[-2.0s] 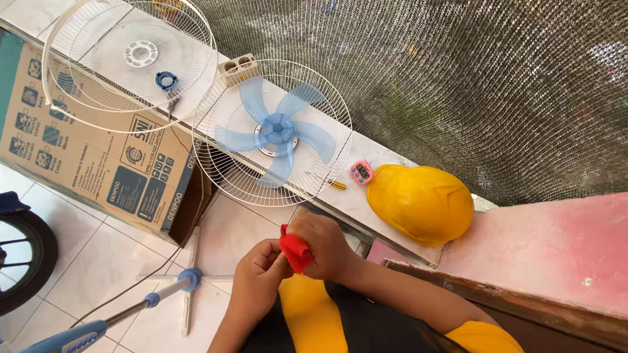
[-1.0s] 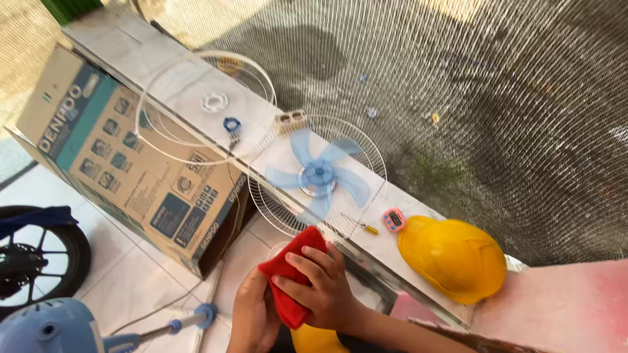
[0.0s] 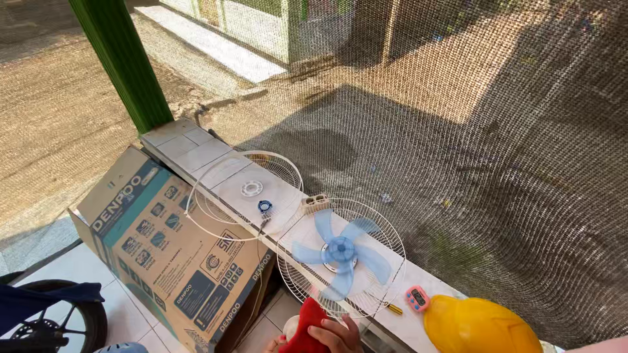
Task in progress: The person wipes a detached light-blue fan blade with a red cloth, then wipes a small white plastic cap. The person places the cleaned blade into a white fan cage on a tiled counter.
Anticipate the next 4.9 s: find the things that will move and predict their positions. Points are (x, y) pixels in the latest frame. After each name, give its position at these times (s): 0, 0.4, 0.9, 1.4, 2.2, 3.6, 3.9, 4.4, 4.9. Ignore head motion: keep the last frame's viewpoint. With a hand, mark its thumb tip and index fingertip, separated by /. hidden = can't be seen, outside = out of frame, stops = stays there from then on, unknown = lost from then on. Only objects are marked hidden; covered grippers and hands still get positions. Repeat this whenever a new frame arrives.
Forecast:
red cloth: (309, 330) (345, 326) (351, 351) (395, 316) (416, 297) outside outside outside (370, 324)
small white plastic cap: (307, 344) (307, 339) (353, 345) (377, 319) (398, 310) hidden (257, 342) (322, 334) (391, 327)
right hand: (305, 345)/(308, 339) (343, 328)/(342, 309) (342, 351)/(343, 337) (395, 313)/(383, 306) (415, 296)/(412, 282) outside/(309, 350) outside outside/(302, 337) (368, 330)/(364, 323)

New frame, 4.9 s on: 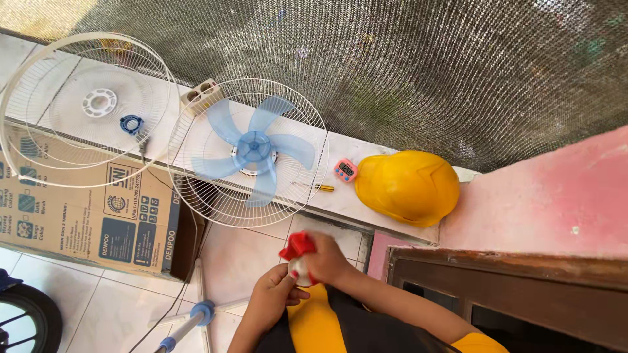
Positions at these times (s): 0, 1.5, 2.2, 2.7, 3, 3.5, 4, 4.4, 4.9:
red cloth: (297, 248) (261, 167) (186, 161) (181, 153) (187, 157) (236, 179) (273, 190) (315, 216) (289, 263)
small white plastic cap: (301, 271) (236, 158) stops
blue plastic ring nut: (130, 124) (130, 124) (130, 124) (158, 119) (138, 127) (180, 149) (241, 181) (299, 212) (255, 276)
left hand: (293, 274)/(302, 272) (180, 188)/(187, 189) (164, 206)/(171, 207) (165, 204)/(173, 205) (161, 188)/(171, 187) (198, 165)/(213, 158) (263, 186)/(275, 175) (287, 210)/(299, 193) (273, 244)/(274, 230)
right hand: (296, 255)/(293, 249) (253, 161)/(257, 161) (183, 160)/(184, 160) (180, 155)/(182, 149) (180, 151)/(182, 148) (231, 170)/(229, 168) (281, 202)/(276, 177) (320, 232)/(311, 201) (298, 259)/(286, 237)

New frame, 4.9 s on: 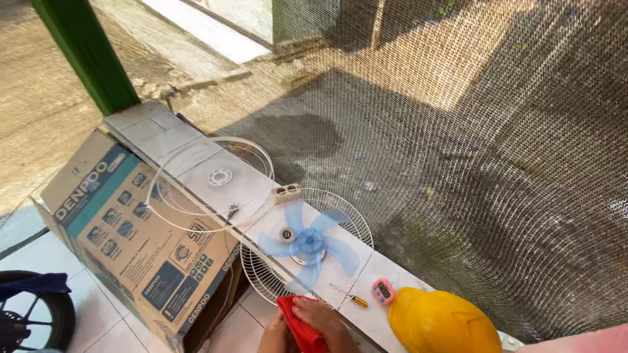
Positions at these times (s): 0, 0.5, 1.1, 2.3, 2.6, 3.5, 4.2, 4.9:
red cloth: (300, 326) outside outside outside outside outside outside outside
blue plastic ring nut: (275, 312) outside outside outside outside outside outside hidden
left hand: (289, 307)/(294, 295) outside/(236, 339) outside outside outside outside outside outside
right hand: (309, 325)/(306, 298) outside outside outside outside outside outside outside

